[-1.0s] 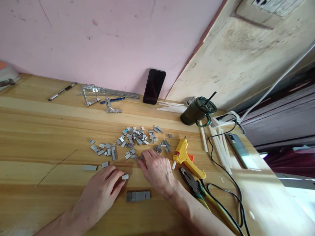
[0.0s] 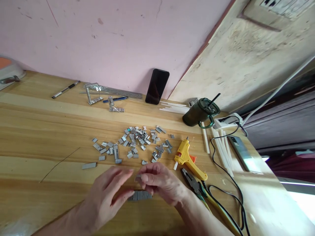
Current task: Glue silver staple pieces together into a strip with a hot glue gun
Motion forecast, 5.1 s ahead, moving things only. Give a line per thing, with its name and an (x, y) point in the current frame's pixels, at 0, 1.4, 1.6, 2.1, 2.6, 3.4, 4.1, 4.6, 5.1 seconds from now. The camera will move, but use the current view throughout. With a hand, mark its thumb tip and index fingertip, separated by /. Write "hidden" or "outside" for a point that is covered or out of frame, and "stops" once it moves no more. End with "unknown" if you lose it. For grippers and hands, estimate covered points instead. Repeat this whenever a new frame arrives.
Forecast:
short silver staple piece: (139, 178) (130, 178) (129, 176) (122, 165) (122, 167) (121, 165) stops
small silver staple piece: hidden hidden hidden hidden hidden (145, 175) (147, 156) hidden hidden
left hand: (130, 186)/(132, 172) (128, 178)/(129, 178) (126, 175)/(129, 177) (117, 165)/(122, 160) (120, 168)/(124, 163) (120, 172)/(125, 168) unknown
right hand: (138, 175)/(138, 182) (145, 163)/(143, 166) (143, 156)/(138, 156) (147, 151)/(144, 154) (146, 150)/(143, 153) (147, 171)/(143, 174) (149, 159)/(146, 159) (132, 156)/(135, 156) (134, 165)/(133, 163)

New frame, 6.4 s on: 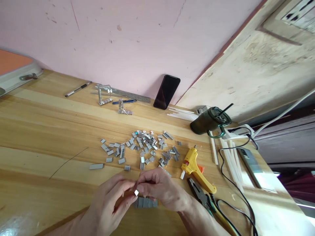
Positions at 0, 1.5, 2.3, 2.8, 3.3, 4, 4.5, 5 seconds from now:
small silver staple piece: (136, 193) (151, 178) (151, 179) (151, 179) (150, 179) (151, 179) (153, 176) (153, 176)
small silver staple block: hidden hidden hidden hidden hidden (144, 168) (151, 186) (149, 186)
left hand: (133, 190)/(135, 187) (103, 159)/(106, 157) (101, 148)/(104, 143) (127, 145)/(126, 142) (135, 151)/(138, 151) (147, 162)/(142, 166) (154, 186)/(151, 188) (152, 180)/(146, 191)
right hand: (134, 187)/(137, 198) (155, 179)/(148, 178) (155, 177)/(150, 181) (156, 177)/(150, 182) (155, 179)/(150, 183) (155, 179)/(150, 182) (155, 193)/(150, 186) (162, 182)/(158, 193)

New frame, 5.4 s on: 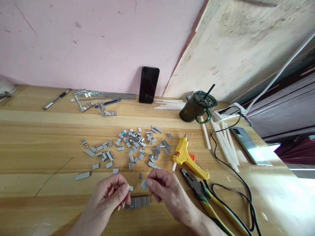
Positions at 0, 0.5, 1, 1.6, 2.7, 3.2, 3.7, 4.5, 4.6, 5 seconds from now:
small silver staple block: (131, 188) (131, 188) (134, 193) (141, 194) (136, 200) (136, 203) (130, 186) (131, 182) stops
small silver staple piece: (144, 185) (153, 188) hidden hidden hidden hidden (154, 183) (139, 178) (138, 179) (135, 181)
left hand: (130, 180)/(125, 198) (133, 181)/(130, 196) (136, 185)/(134, 198) (136, 197)/(138, 188) (133, 203)/(140, 201) (135, 203)/(141, 200) (131, 186)/(134, 182) (125, 181)/(129, 182) stops
right hand: (144, 178)/(150, 189) (157, 185)/(156, 192) (151, 189)/(148, 189) (142, 191)/(144, 197) (139, 199)/(139, 202) (141, 196)/(142, 203) (154, 180)/(151, 180) (143, 180)/(141, 181) (142, 180)/(140, 182) (139, 181)/(136, 183)

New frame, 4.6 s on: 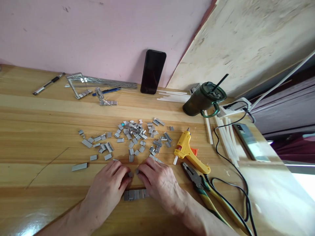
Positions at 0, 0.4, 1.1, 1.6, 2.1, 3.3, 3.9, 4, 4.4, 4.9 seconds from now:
small silver staple block: (130, 174) (132, 174) (131, 173) (132, 173) (131, 172) (133, 177) (133, 180) (133, 181) (134, 190) (133, 190)
left hand: (124, 173)/(128, 176) (126, 173)/(130, 175) (128, 170)/(129, 175) (129, 170)/(130, 173) (129, 171)/(130, 172) (131, 180)/(135, 176) (131, 181)/(132, 179) (129, 180)/(131, 180) (132, 181)/(133, 169) (131, 180)/(133, 172)
right hand: (142, 172)/(140, 174) (138, 174)/(136, 176) (137, 173)/(136, 177) (137, 174)/(136, 176) (138, 172)/(136, 174) (137, 176)/(132, 177) (137, 183)/(132, 184) (138, 183)/(134, 185) (133, 196)/(127, 190) (133, 195)/(124, 192)

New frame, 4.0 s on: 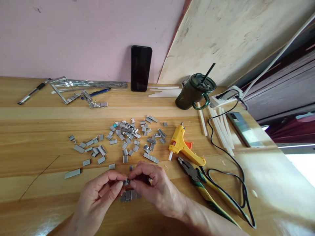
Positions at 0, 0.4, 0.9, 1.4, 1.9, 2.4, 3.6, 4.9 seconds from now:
small silver staple block: (126, 182) (127, 192) (126, 192) (128, 189) (127, 190) (126, 192) (148, 178) (148, 178)
left hand: (122, 182)/(125, 182) (125, 183)/(126, 170) (123, 182)/(127, 173) (124, 187)/(125, 177) (121, 191)/(127, 192) (118, 191)/(128, 192) (117, 179)/(121, 180) (121, 182)/(126, 181)
right hand: (131, 184)/(127, 186) (125, 198)/(119, 193) (123, 198)/(116, 195) (127, 194)/(125, 191) (131, 192)/(126, 195) (130, 191)/(124, 197) (156, 146)/(155, 150) (130, 177)/(126, 181)

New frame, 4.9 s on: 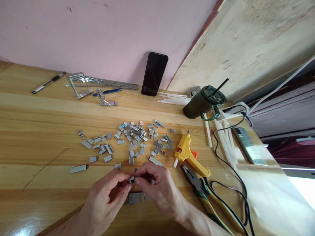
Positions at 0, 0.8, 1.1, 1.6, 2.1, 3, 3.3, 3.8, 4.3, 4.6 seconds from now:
small silver staple piece: (136, 170) (136, 170) (136, 170) (136, 170) (136, 170) (136, 170) (136, 170) (136, 170) (140, 169) (159, 166)
small silver staple piece: (131, 180) (131, 180) (132, 181) (132, 179) (155, 142) hidden hidden hidden hidden hidden
left hand: (128, 183)/(133, 183) (126, 186)/(130, 182) (129, 183)/(128, 183) (129, 182)/(131, 175) (125, 179)/(129, 174) (126, 178)/(132, 178) (127, 177)/(131, 178) (124, 173)/(129, 175) (126, 176)/(129, 179) (123, 174)/(127, 174)
right hand: (137, 179)/(133, 183) (132, 183)/(129, 181) (132, 187)/(129, 183) (135, 185)/(136, 181) (157, 145)/(155, 146) (135, 154)/(136, 154) (140, 150)/(138, 154) (144, 162)/(140, 159) (144, 170)/(141, 172) (160, 168)/(157, 170)

